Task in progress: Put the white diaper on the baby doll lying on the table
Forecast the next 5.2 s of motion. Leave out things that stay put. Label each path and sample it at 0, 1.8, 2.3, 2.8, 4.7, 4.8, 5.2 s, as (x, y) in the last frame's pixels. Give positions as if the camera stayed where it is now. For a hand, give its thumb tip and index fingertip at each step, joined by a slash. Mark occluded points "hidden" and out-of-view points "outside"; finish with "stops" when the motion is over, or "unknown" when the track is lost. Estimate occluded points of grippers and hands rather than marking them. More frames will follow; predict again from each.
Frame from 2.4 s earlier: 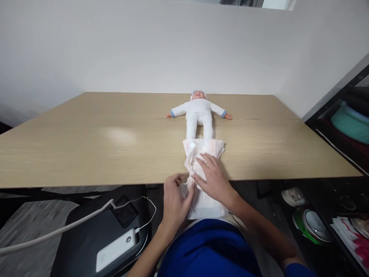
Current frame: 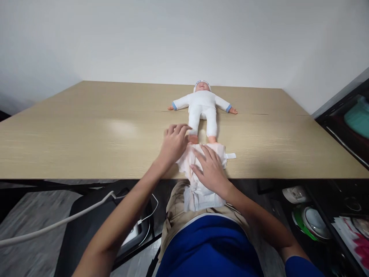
baby doll in white outfit: (202, 105) (195, 95) (198, 95) (201, 103) (200, 116) stops
white diaper: (203, 174) hidden (201, 124) (201, 124) (201, 110) (200, 114) (200, 116)
left hand: (186, 136)/(192, 129) (213, 100)/(214, 93) (213, 107)/(214, 100) (192, 128)/(195, 125) (197, 95)/(189, 104) (195, 98)/(189, 107) (189, 97)/(189, 98)

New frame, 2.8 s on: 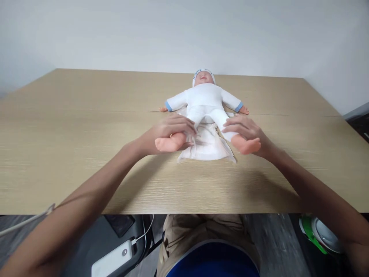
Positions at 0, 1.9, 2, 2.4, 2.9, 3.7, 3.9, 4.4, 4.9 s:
baby doll in white outfit: (205, 106) (204, 119) stops
white diaper: (206, 138) (204, 112) (203, 117) (204, 121) (204, 128) (204, 127) (204, 128) (204, 128) (203, 123)
left hand: (194, 146)/(197, 140) (199, 92)/(189, 103) (197, 96)/(189, 108) (189, 96)/(189, 96) (225, 112)/(220, 109) (222, 120)/(219, 112) (222, 120)/(219, 111) (221, 119)/(219, 107) (184, 117)/(184, 113)
right hand: (233, 135)/(221, 133) (217, 102)/(216, 106) (216, 107)/(216, 110) (230, 107)/(231, 104) (230, 126)/(231, 124) (221, 110)/(229, 118) (217, 109)/(222, 117) (222, 120)/(214, 112) (222, 115)/(213, 103)

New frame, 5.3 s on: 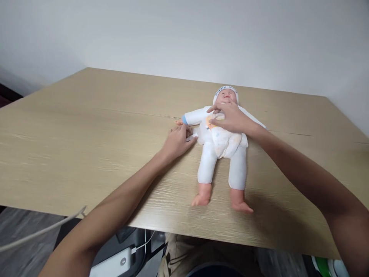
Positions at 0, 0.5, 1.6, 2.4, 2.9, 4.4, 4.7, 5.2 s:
left hand: (195, 137)/(190, 134) (196, 125)/(190, 133) (220, 131)/(211, 122) (220, 157)/(209, 156) (219, 156)/(214, 156) (221, 152)/(219, 149) (219, 151)/(218, 152) (213, 149)/(209, 151)
right hand: (210, 121)/(208, 113) (207, 132)/(206, 137) (221, 123)/(225, 120) (232, 160)/(234, 160) (228, 163)/(225, 159) (227, 157)/(233, 162) (228, 156)/(229, 159) (234, 160)/(237, 157)

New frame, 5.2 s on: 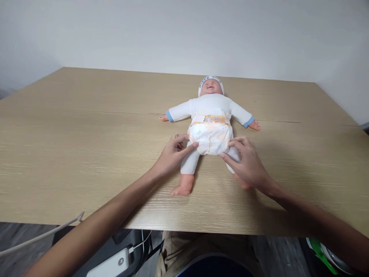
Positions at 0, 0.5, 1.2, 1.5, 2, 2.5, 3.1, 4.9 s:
baby doll in white outfit: (210, 125) (210, 125) (214, 136) (261, 232) outside outside outside outside
white diaper: (210, 135) (211, 135) (216, 146) (271, 245) outside outside outside hidden
left hand: (199, 144)/(196, 146) (182, 124)/(176, 116) (195, 124)/(187, 118) (199, 205)/(186, 187) outside outside outside outside
right hand: (222, 153)/(225, 150) (246, 124)/(248, 119) (229, 121)/(233, 114) (259, 169)/(251, 148) (237, 274)/(218, 258) (242, 260)/(240, 259) (244, 230)/(244, 225) unknown

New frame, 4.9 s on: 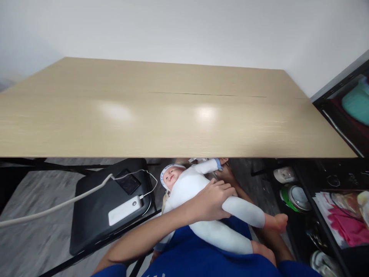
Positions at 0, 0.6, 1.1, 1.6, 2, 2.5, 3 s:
baby doll in white outfit: (206, 204) (207, 205) (206, 205) (206, 206) (206, 205) (205, 205) (215, 203)
left hand: (231, 214)/(234, 202) (230, 216)/(234, 202) (231, 216)/(235, 202) (234, 221)/(238, 206) (239, 223)/(241, 204) (179, 216)/(175, 206) (167, 203)/(167, 186)

